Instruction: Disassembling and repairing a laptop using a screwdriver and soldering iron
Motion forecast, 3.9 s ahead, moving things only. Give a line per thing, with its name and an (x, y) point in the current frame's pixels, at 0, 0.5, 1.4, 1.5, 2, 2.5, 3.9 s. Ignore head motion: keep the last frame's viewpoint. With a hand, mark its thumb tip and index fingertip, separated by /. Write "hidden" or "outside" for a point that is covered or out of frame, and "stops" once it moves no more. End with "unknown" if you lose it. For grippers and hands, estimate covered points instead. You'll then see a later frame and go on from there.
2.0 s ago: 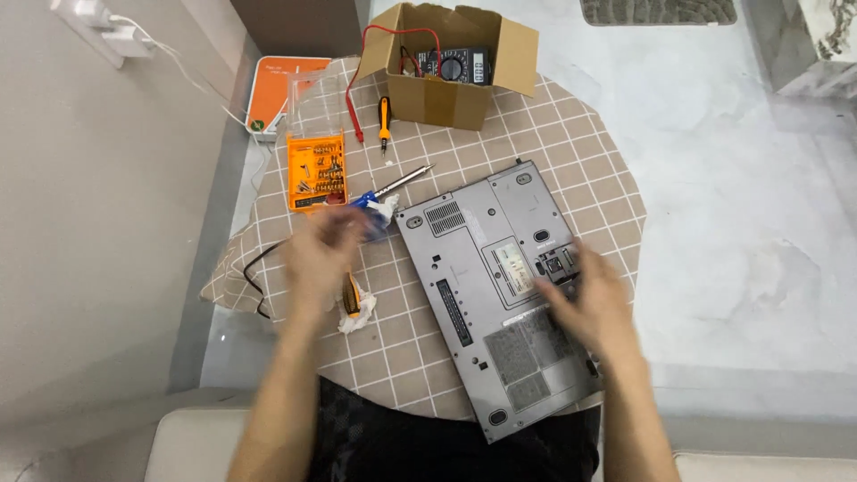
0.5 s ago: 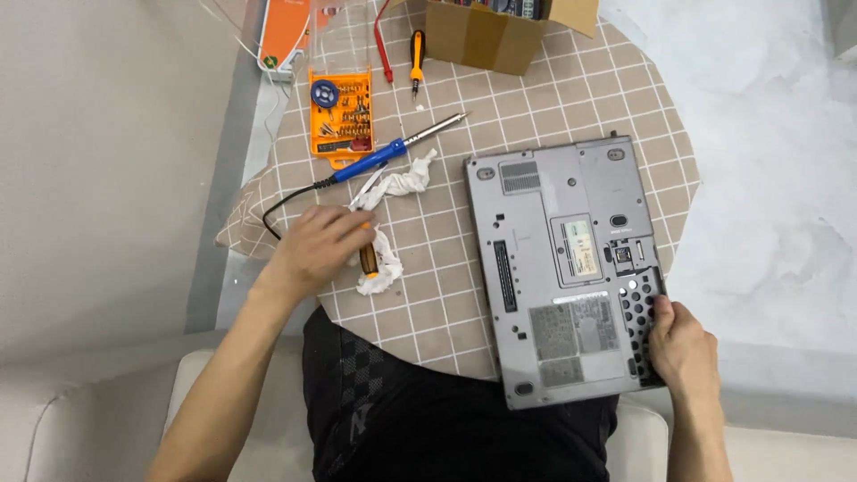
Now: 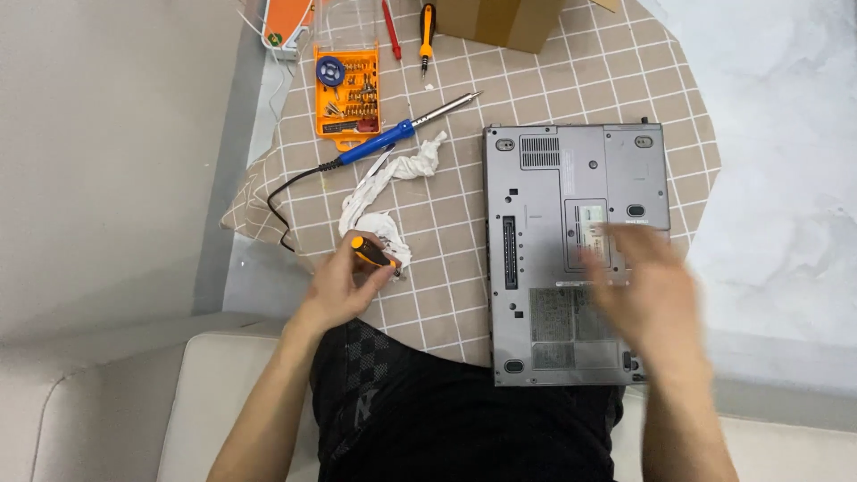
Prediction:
orange and black screwdriver: (375, 253) (348, 242) (444, 306) (471, 310) (461, 304) (306, 59) (336, 52)
left hand: (388, 270)/(376, 246) (366, 255)/(353, 235) (463, 330)/(411, 285) (481, 337)/(433, 292) (455, 328)/(412, 285) (327, 72)/(309, 57) (355, 66)/(343, 53)
right hand: (578, 256)/(598, 237) (415, 285)/(410, 273) (566, 333)/(604, 288) (584, 343)/(628, 292) (561, 324)/(594, 277) (461, 192)/(451, 186) (457, 187)/(452, 175)

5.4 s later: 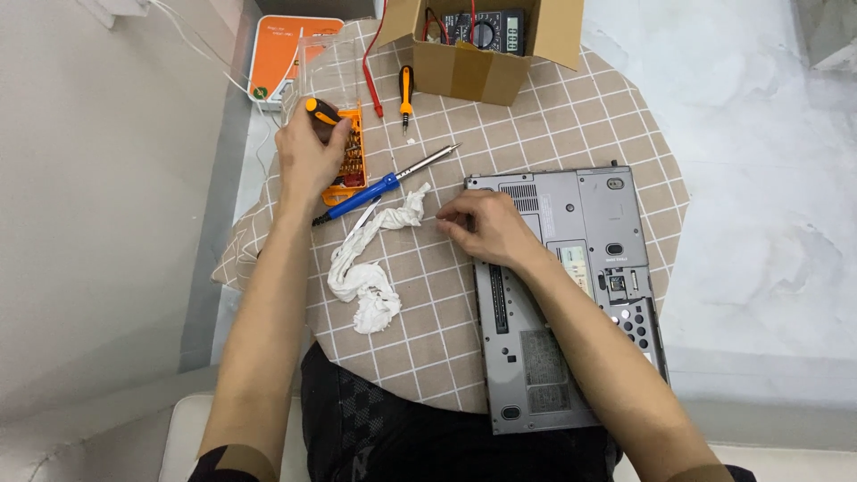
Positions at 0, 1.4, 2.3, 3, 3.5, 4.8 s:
orange and black screwdriver: (325, 115) (410, 211) (473, 269) (425, 242) (253, 249) (453, 241)
crumpled white tissue: (356, 256) (356, 256) (356, 256) (356, 256) (355, 254) (492, 249)
left hand: (344, 124)/(332, 112) (434, 229)/(416, 178) (512, 291)/(477, 243) (454, 260)/(428, 217) (242, 245)/(247, 232) (494, 256)/(486, 239)
right hand: (445, 227)/(441, 217) (509, 270)/(544, 231) (554, 313)/(587, 283) (552, 319)/(570, 212) (431, 202)/(422, 186) (512, 245)/(514, 242)

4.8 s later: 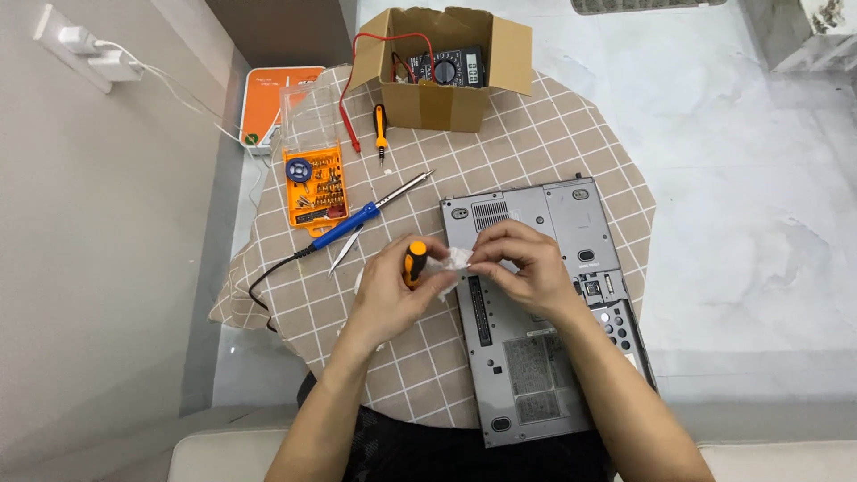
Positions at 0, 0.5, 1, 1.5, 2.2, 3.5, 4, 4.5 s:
orange and black screwdriver: (414, 264) (429, 280) (377, 253) (369, 263) (397, 309) (416, 261) (406, 257) (391, 256)
crumpled white tissue: (447, 268) (435, 297) (404, 289) (467, 245) (467, 245) (465, 242) (449, 228) (380, 253)
left hand: (452, 274)/(445, 259) (458, 283)/(457, 280) (409, 253)/(403, 241) (343, 244)/(402, 243) (390, 297)/(421, 293) (449, 263)/(438, 256) (436, 252)/(426, 246) (406, 247)/(391, 235)
right hand: (471, 263)/(471, 260) (466, 275)/(467, 276) (540, 255)/(539, 256) (525, 305)/(545, 301) (664, 317)/(661, 321) (645, 340)/(637, 345) (548, 323)/(552, 328) (475, 307)/(484, 307)

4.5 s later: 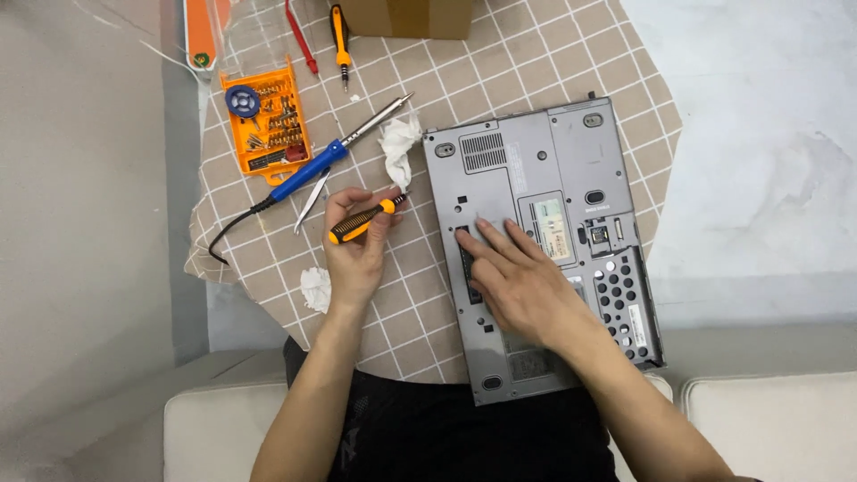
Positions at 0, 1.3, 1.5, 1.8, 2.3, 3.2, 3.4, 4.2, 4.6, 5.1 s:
orange and black screwdriver: (366, 220) (417, 221) (426, 224) (436, 230) (438, 218) (431, 224) (435, 229) (427, 227) (434, 234) (425, 232)
left hand: (383, 208)/(364, 192) (438, 221)/(413, 207) (453, 229)/(427, 214) (465, 236)/(439, 220) (470, 224)/(442, 212) (461, 230)/(438, 218) (463, 234)/(440, 222) (457, 237)/(438, 218) (458, 240)/(440, 221) (449, 234)/(428, 223)
right hand: (469, 279)/(479, 277) (475, 271)/(481, 272) (522, 255)/(522, 261) (507, 258)/(514, 261) (505, 260)/(509, 262) (500, 259)/(505, 262) (499, 260)/(504, 261) (483, 269)/(486, 272) (472, 273)/(479, 275) (473, 271)/(480, 273)

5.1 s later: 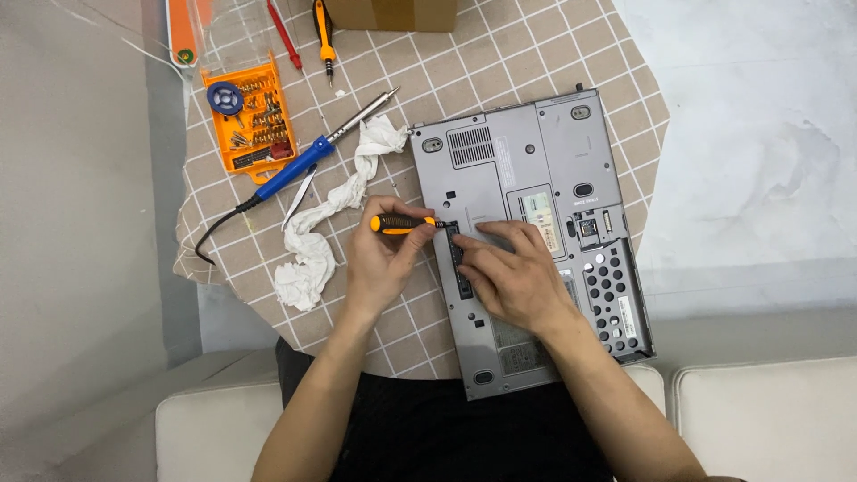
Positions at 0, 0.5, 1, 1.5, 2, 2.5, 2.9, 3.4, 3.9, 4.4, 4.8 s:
orange and black screwdriver: (406, 224) (390, 220) (399, 248) (378, 319) (370, 326) (404, 358) (397, 369) (396, 365) (380, 283) (411, 276) (397, 213)
left hand: (430, 225)/(409, 214) (408, 214)/(393, 207) (413, 248)/(401, 231) (406, 340)/(369, 299) (399, 351)/(358, 303) (450, 382)/(387, 344) (449, 404)/(386, 347) (450, 398)/(384, 335) (372, 296)/(369, 264) (412, 279)/(409, 265) (390, 210)/(397, 209)
right hand: (455, 262)/(462, 264) (474, 253)/(482, 255) (470, 269)/(482, 273) (483, 307)/(502, 323) (515, 302)/(545, 306) (530, 263)/(533, 247) (534, 310)/(536, 289) (530, 315)/(529, 293) (582, 260)/(617, 194) (643, 303)/(664, 277) (659, 311)/(674, 288)

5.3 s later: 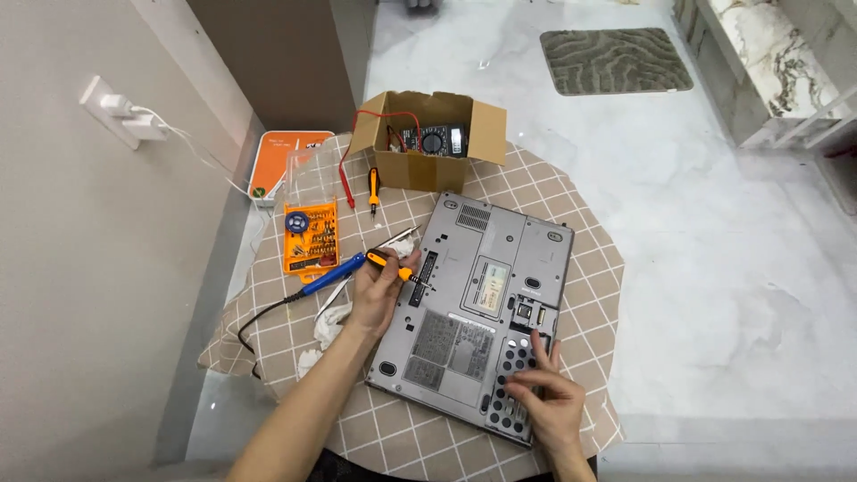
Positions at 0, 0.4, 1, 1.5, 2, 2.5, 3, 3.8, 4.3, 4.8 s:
gray laptop: (477, 313) (473, 307) (477, 287) stops
orange and black screwdriver: (392, 266) (390, 260) (376, 293) (421, 300) (469, 278) (481, 280) (519, 283) (520, 291) (519, 287) (517, 283)
left hand: (392, 263)/(396, 257) (389, 256)/(395, 251) (376, 286)/(375, 283) (436, 298)/(423, 290) (490, 287)/(464, 258) (501, 290)/(482, 263) (510, 300)/(535, 269) (515, 298)/(519, 299) (531, 295)/(530, 303) (518, 290)/(524, 287)
right hand: (507, 390)/(516, 388) (500, 379)/(511, 375) (529, 333)/(546, 327) (528, 322)/(537, 317) (517, 312)/(527, 313) (515, 310)/(523, 313) (508, 311)/(516, 310) (510, 315)/(517, 312) (514, 314)/(529, 312) (502, 309)/(517, 308)

